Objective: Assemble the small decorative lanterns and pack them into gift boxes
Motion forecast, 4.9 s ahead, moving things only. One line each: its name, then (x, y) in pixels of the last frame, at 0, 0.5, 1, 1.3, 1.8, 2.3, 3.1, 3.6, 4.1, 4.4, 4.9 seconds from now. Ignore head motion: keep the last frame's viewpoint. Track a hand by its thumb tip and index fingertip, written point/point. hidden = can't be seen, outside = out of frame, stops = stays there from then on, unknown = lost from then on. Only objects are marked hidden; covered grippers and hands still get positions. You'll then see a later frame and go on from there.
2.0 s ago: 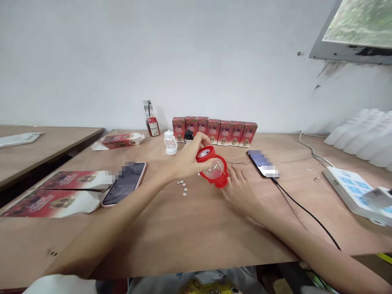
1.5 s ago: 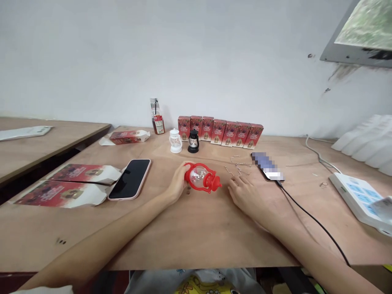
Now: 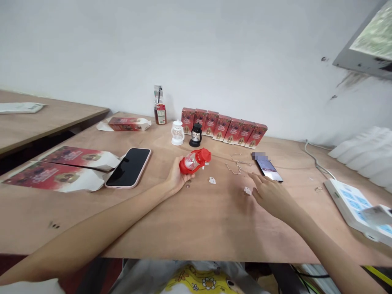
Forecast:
red lantern: (194, 162) (194, 161) (195, 162) (196, 163) (200, 170) (201, 172) (200, 170) (200, 169) (201, 170) (201, 171) (207, 168)
wire lantern handle: (233, 168) (227, 167) (224, 161) (225, 162) (226, 166) (228, 169) (225, 178) (224, 178) (224, 179) (221, 175) hidden
left hand: (184, 156)/(190, 160) (184, 156)/(190, 158) (184, 157)/(191, 160) (185, 157)/(191, 161) (192, 160)/(191, 158) (195, 160)/(191, 162) (192, 158)/(188, 161) (191, 157)/(189, 162) (192, 157)/(189, 162) (192, 158)/(190, 163) (205, 174)/(199, 164)
right hand: (256, 186)/(247, 174) (238, 174)/(230, 171) (232, 165)/(229, 161) (223, 169)/(229, 157) (222, 173)/(226, 164) (221, 174)/(229, 158) (214, 183)/(221, 165) (214, 183)/(219, 166) (214, 184)/(218, 167) (214, 185)/(217, 164) (224, 175)/(221, 161)

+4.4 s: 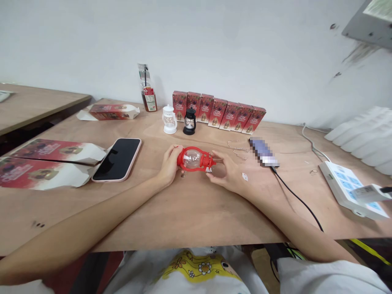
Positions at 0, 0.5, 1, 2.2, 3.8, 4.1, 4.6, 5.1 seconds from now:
red lantern: (195, 160) (201, 157) (200, 158) (224, 151) (230, 149) stops
red gift box: (61, 151) (61, 151) (61, 151) (70, 156) (189, 145) (173, 158) (174, 163) (176, 162)
left hand: (184, 147)/(183, 152) (199, 164)/(192, 153) (200, 169)/(195, 155) (107, 155)/(94, 148) unknown
right hand: (208, 174)/(211, 153) (219, 164)/(215, 149) (206, 185)/(195, 177) (217, 158)/(226, 153) (202, 181)/(202, 167) (205, 177)/(204, 166) (208, 176)/(202, 174) (207, 180)/(206, 164)

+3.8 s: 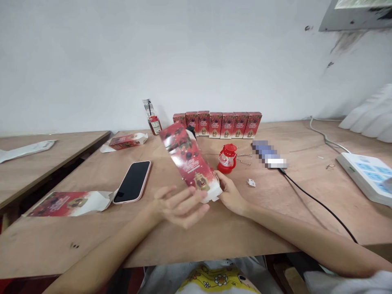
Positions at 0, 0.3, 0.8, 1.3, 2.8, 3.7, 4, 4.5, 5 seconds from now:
red gift box: (189, 161) (176, 174) (177, 179) (177, 178) (180, 184) (180, 186) (180, 186) (181, 182) (186, 181)
right hand: (206, 192)/(205, 179) (209, 188)/(207, 178) (211, 187)/(205, 185) (211, 190)/(205, 176) (205, 195)/(209, 186) (203, 195)/(208, 188) (203, 196)/(207, 187) (204, 209)/(199, 183) (206, 207)/(204, 183)

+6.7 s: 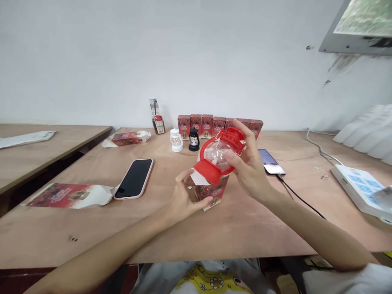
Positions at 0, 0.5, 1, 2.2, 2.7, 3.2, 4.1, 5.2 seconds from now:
red lantern: (220, 155) (218, 169) (217, 182) hidden hidden hidden hidden hidden
red gift box: (209, 189) (210, 185) (211, 184) (210, 187) (241, 149) (246, 138) (251, 129) (251, 128)
left hand: (210, 199)/(193, 172) (210, 199)/(192, 173) (210, 200)/(207, 171) (207, 197)/(198, 171) (206, 195)/(205, 173) (200, 192)/(202, 178) (200, 192)/(199, 178) (193, 174)/(194, 165)
right hand: (220, 156)/(237, 121) (212, 177)/(211, 165) (213, 172)/(208, 177) (216, 182)/(202, 176) (244, 159)/(247, 128) unknown

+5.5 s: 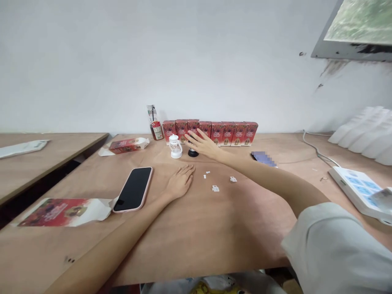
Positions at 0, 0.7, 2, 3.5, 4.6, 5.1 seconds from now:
black lantern: (193, 149) (207, 139) (211, 174) (212, 167) (207, 178) (210, 173)
button battery: hidden hidden hidden (185, 184) (202, 181) hidden
left hand: (192, 176)/(195, 170) (190, 181)/(190, 178) (195, 178)/(203, 179) (186, 179)/(186, 181) (198, 182)/(202, 181) (187, 179)/(186, 180)
right hand: (197, 147)/(186, 145) (211, 140)/(209, 138) (211, 181)/(209, 171) (207, 177)/(209, 169) (209, 184)/(205, 176) (207, 182)/(207, 173)

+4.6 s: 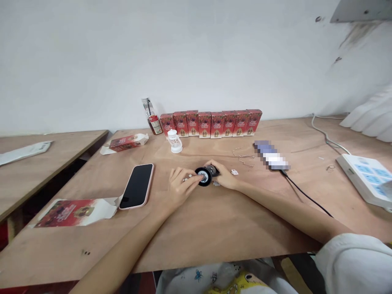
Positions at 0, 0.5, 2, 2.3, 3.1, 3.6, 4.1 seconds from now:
black lantern: (206, 175) (208, 169) (205, 174) (205, 175) (207, 170) (212, 160) (212, 161)
button battery: hidden (191, 175) (201, 177) (202, 178) hidden hidden hidden
left hand: (198, 178)/(202, 177) (188, 174)/(187, 174) (195, 178)/(201, 178) (197, 179)/(201, 178) (195, 182)/(208, 171) (207, 193)/(214, 189) (210, 188)/(206, 189)
right hand: (209, 178)/(206, 170) (207, 176)/(208, 167) (208, 178)/(206, 170) (209, 178)/(206, 170) (209, 175)/(209, 168) (209, 170)/(210, 160) (208, 171)/(209, 159)

